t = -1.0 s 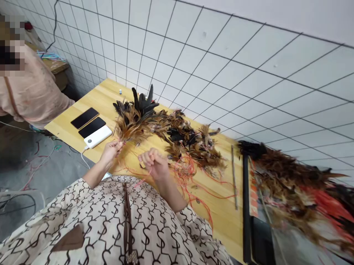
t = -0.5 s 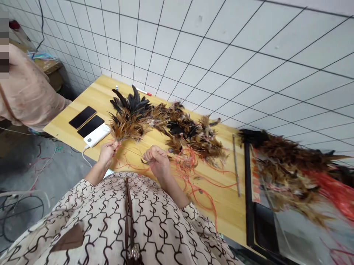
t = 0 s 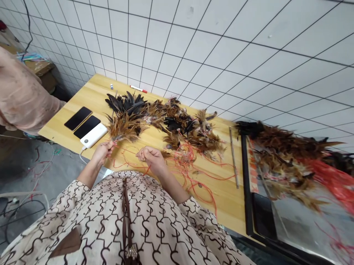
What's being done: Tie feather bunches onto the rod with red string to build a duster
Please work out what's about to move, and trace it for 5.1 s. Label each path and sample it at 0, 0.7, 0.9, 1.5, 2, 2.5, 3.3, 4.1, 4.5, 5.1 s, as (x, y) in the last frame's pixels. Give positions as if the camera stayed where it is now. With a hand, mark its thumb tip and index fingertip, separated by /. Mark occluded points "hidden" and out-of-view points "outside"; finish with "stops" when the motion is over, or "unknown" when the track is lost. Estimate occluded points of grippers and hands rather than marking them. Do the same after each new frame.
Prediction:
feather duster on a rod: (121, 120) (118, 118) (118, 117) (123, 120) (126, 121) (127, 121) (128, 121) (126, 118) (124, 120) (149, 132)
red binding string: (126, 151) (127, 149) (127, 149) (127, 149) (127, 149) (127, 149) (127, 149) (124, 150) (131, 141) (129, 145)
small brown feather bunch: hidden (137, 132) (136, 131) (134, 134) (129, 133) (129, 133) (129, 132) hidden hidden hidden
right hand: (145, 149)/(144, 159) (141, 138)/(142, 141) (134, 135)/(137, 140) (125, 138)/(126, 141) (117, 138)/(121, 145) unknown

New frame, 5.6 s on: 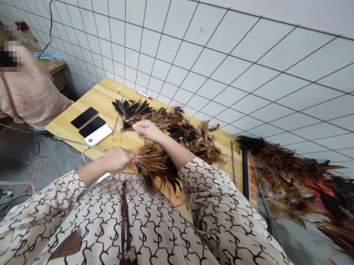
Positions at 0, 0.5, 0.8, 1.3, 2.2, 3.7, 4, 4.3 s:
feather duster on a rod: (154, 162) (152, 117) (136, 121) (137, 123) (130, 118) (103, 115) (102, 118) (109, 118)
red binding string: (137, 146) (135, 143) (130, 144) (133, 147) (133, 146) (131, 151) stops
small brown feather bunch: hidden hidden hidden hidden hidden (159, 123) (156, 125) (157, 133)
left hand: (130, 164)/(130, 162) (132, 137)/(125, 147) (129, 137)/(125, 146) (130, 140)/(125, 147) (124, 135)/(117, 141) (99, 134)/(91, 143) (99, 136)/(92, 144) (104, 136)/(97, 142)
right hand: (129, 126)/(140, 133) (144, 137)/(149, 148) (136, 140)/(138, 151) (140, 140)/(140, 153) (137, 141)/(134, 151) (154, 134)/(152, 131) (154, 135)/(152, 132) (153, 141)/(151, 140)

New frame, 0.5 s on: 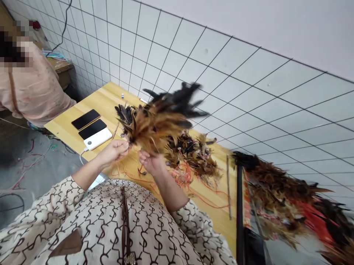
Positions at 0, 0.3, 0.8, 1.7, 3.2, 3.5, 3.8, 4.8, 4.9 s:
feather duster on a rod: (155, 125) (138, 127) (138, 129) (132, 124) (105, 118) (105, 121) (111, 121) (118, 122) (119, 122)
red binding string: (136, 149) (131, 151) (134, 154) (135, 153) (134, 158) stops
small brown feather bunch: hidden hidden hidden hidden (159, 131) (156, 132) (157, 141) (146, 152) (143, 151)
left hand: (133, 144)/(125, 153) (130, 143)/(124, 151) (129, 146)/(124, 152) (125, 140)/(117, 145) (99, 136)/(90, 144) (99, 138)/(91, 145) (104, 139)/(97, 145) (109, 140)/(103, 145) (110, 140)/(104, 145)
right hand: (145, 145)/(148, 155) (137, 146)/(137, 158) (141, 147)/(139, 160) (138, 148)/(134, 157) (153, 141)/(152, 138) (153, 142)/(151, 138) (152, 148)/(150, 147) (142, 153)/(138, 149) (140, 153)/(137, 149)

